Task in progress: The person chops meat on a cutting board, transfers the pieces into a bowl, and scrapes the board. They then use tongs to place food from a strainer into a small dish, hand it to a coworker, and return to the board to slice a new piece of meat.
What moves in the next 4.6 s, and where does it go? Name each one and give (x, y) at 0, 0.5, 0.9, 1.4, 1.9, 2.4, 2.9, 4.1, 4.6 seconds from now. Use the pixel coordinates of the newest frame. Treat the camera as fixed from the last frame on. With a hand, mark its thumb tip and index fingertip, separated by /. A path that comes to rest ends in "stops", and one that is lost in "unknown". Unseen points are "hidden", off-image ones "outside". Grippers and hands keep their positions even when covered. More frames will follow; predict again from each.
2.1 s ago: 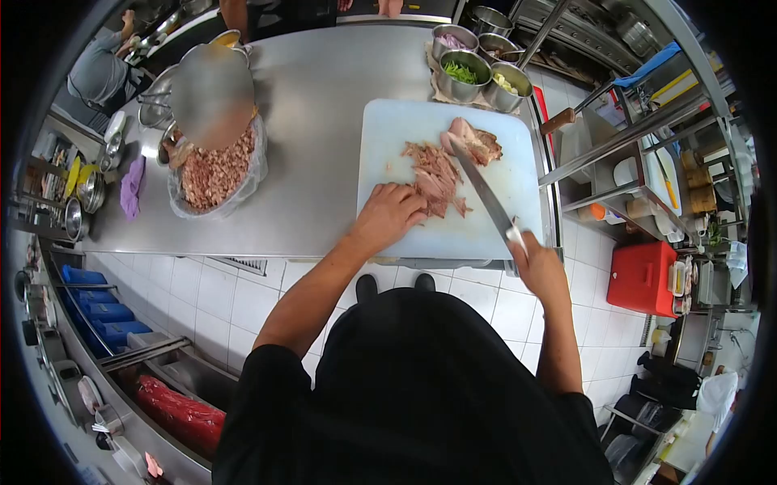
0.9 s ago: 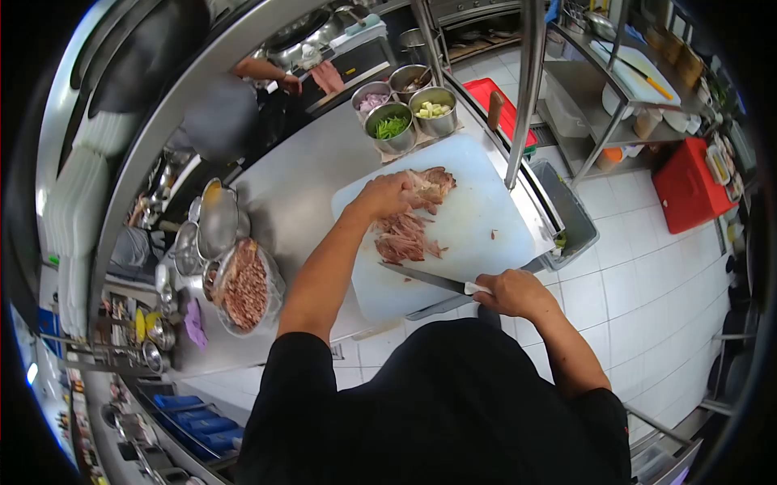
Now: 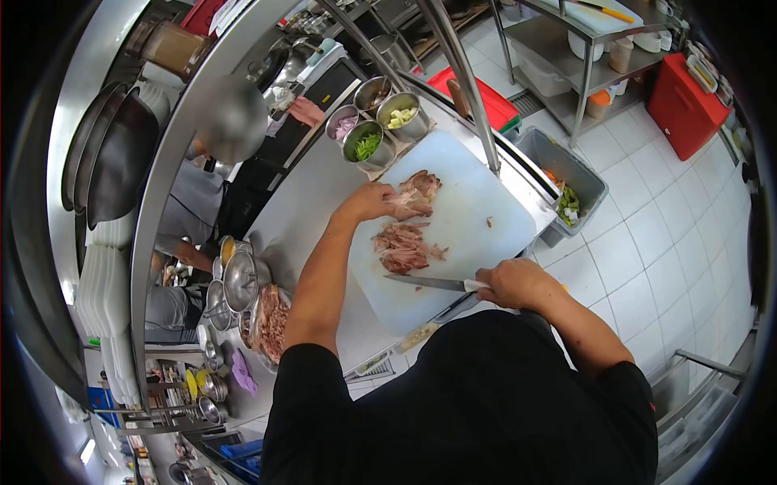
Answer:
large knife with yellow handle: (449, 285) (430, 257) (426, 243) (383, 253) (380, 251) (375, 258) (396, 266) (390, 274) (402, 278)
long pale pink piece of meat: (408, 204) (348, 227) (399, 273) (395, 276) (395, 280) (394, 282) (393, 285) stops
pile of sliced meat strips: (402, 247) (399, 237) (398, 224) stops
left hand: (394, 214)/(393, 194) (343, 235)/(346, 222) (385, 273)/(376, 261) (393, 286)/(390, 274) (391, 282)/(389, 273) (389, 279)/(386, 273) (389, 280)/(385, 275) (390, 285)/(387, 282) (392, 289)/(388, 284)
right hand: (483, 295)/(486, 285) (459, 260)/(461, 249) (455, 246)/(460, 235) (414, 256)/(413, 244) (406, 258)/(405, 243) (395, 267)/(402, 253) (417, 278)/(420, 257) (409, 284)/(417, 268) (425, 291)/(432, 276)

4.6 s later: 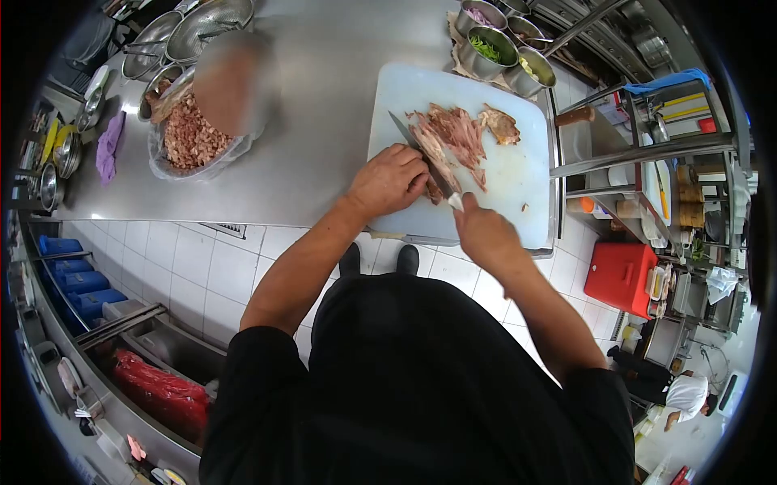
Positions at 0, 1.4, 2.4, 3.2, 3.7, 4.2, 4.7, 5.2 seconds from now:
large knife with yellow handle: (438, 179) (421, 165) (460, 172) (469, 179) (466, 181) (479, 167) (491, 163) (496, 157)
flat browned piece of meat: (499, 125) (499, 125) (499, 125) (501, 133) (521, 128) (486, 138) (444, 164) (442, 166)
pile of sliced meat strips: (455, 135) (455, 135) (467, 139) (487, 147) (487, 147) (483, 135) (489, 125) (483, 124)
left hand: (420, 180)/(422, 173) (406, 177)/(408, 171) (467, 108)/(470, 99) (502, 142)/(498, 118) (521, 140)/(518, 128) (491, 150)/(489, 144) (434, 154)/(444, 130) (443, 145)/(444, 139)
right hand: (456, 213)/(469, 205) (439, 195)/(448, 177) (479, 200)/(481, 189) (483, 211)/(480, 199) (482, 210)/(478, 199) (494, 193)/(491, 186) (507, 192)/(510, 185) (513, 194)/(519, 187)

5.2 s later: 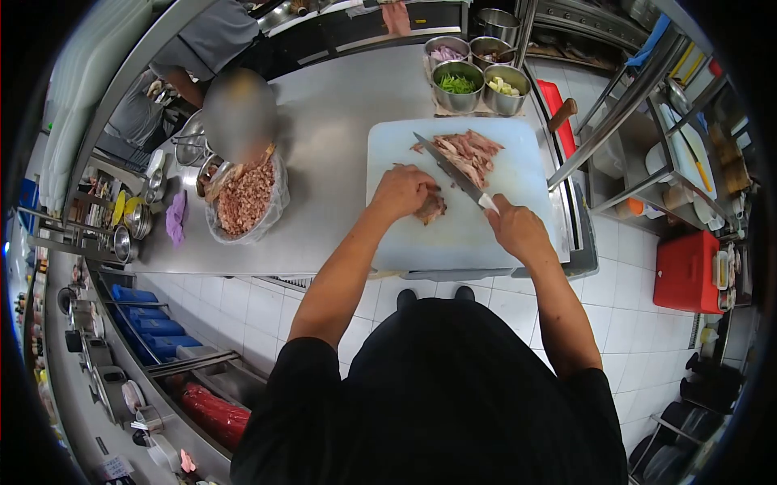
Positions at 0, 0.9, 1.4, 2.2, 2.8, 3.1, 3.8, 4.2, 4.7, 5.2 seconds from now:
large knife with yellow handle: (467, 184) (433, 180) (437, 177) (439, 199) (423, 186) (427, 197) (432, 209) (428, 209) (418, 201) (418, 211)
left hand: (424, 186)/(426, 180) (422, 200)/(431, 195) (423, 202)/(432, 195) (421, 206)/(423, 200) (423, 212)/(423, 205) (421, 215)/(422, 208) (419, 217)/(419, 212) (416, 220)/(416, 215) (412, 224)/(413, 219) (400, 214)/(398, 209)
right hand: (491, 215)/(500, 206) (459, 203)/(466, 194) (461, 191)/(466, 179) (462, 220)/(471, 212) (446, 207)/(454, 199) (448, 223)/(459, 214) (451, 233)/(463, 226) (446, 237)/(456, 227) (437, 225)/(447, 212) (433, 235)/(445, 226)

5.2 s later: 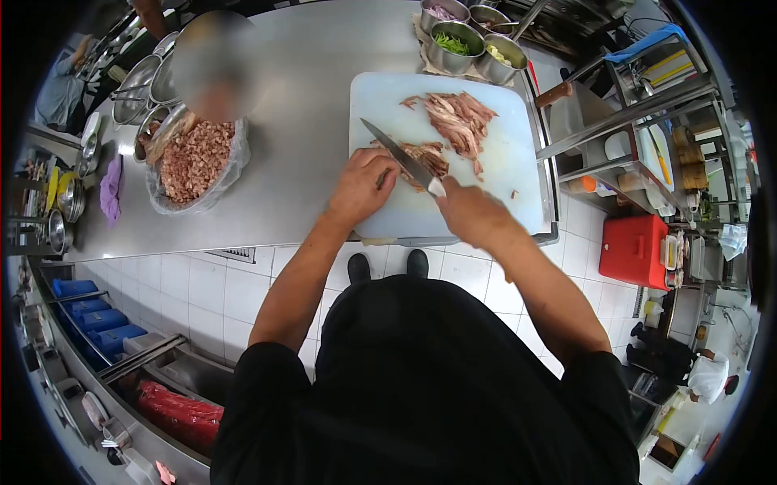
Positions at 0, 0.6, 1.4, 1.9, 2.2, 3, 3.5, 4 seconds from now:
large knife with yellow handle: (419, 172) (412, 171) (453, 156) (493, 185) (497, 199) (508, 208) (523, 223) (542, 238)
small meat scrap: hidden hidden hidden (383, 121) (384, 108) (404, 116) (679, 303) (627, 219)
left hand: (395, 174)/(394, 168) (387, 173)/(389, 169) (385, 158)/(390, 145) (379, 120)/(383, 122) (383, 108)/(389, 106) (397, 101)/(406, 97) (682, 295)/(676, 303) (626, 221)/(626, 218)
right hand: (438, 200)/(448, 191) (434, 202)/(443, 190) (470, 188)/(477, 189) (508, 219)/(511, 226) (513, 232)/(516, 238) (521, 242)/(525, 244) (535, 256)/(533, 252) (550, 266)/(549, 262)

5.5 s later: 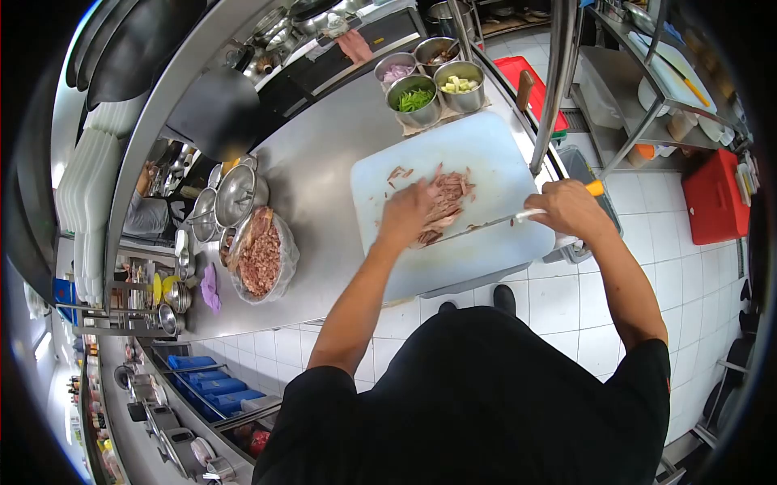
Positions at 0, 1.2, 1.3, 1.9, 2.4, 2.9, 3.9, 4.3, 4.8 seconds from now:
large knife with yellow handle: (495, 222) (519, 185) (516, 186) (512, 178) (516, 177) (512, 176) (510, 176) (474, 176) (466, 181)
pile of sliced meat strips: (442, 201) (441, 224) (436, 223) (445, 219) (439, 224) (443, 219) (447, 214) (426, 225) (422, 222)
left hand: (429, 191)/(424, 187) (443, 186)/(450, 188) (413, 173)/(416, 166) (470, 219)/(470, 204) (431, 188)/(417, 182) (449, 252)/(424, 202) (465, 217)/(450, 191) (480, 209)/(463, 191) (473, 202)/(468, 195)
right hand: (535, 216)/(535, 209) (540, 212)/(552, 206) (541, 213)/(552, 208) (538, 202)/(547, 198) (540, 202)/(548, 197) (537, 200)/(545, 194) (532, 198)/(541, 190) (499, 194)/(508, 185) (489, 199)/(499, 193)

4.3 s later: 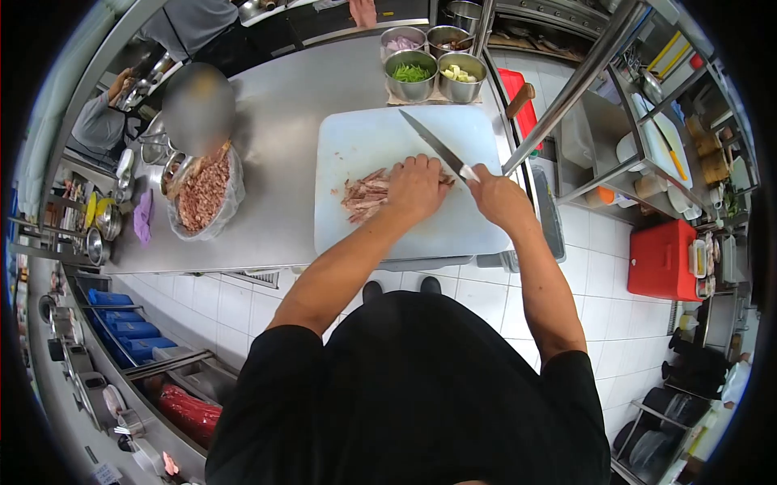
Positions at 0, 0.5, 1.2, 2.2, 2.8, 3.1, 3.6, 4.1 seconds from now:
large knife with yellow handle: (452, 159) (441, 162) (444, 168) (439, 170) (437, 169) (441, 173) (451, 176) (432, 161)
left hand: (447, 192)/(435, 170) (441, 184)/(438, 176) (436, 186)/(434, 176) (431, 188)/(428, 178) (429, 183)/(425, 181) (428, 172)/(424, 171) (430, 157)/(424, 157) (412, 176)/(411, 172)
right hand: (472, 182)/(482, 177) (460, 185)/(470, 182) (461, 192)/(474, 189) (454, 198)/(466, 193) (450, 192)/(463, 198) (454, 194)/(466, 197) (461, 204)/(471, 211) (448, 187)/(458, 180)

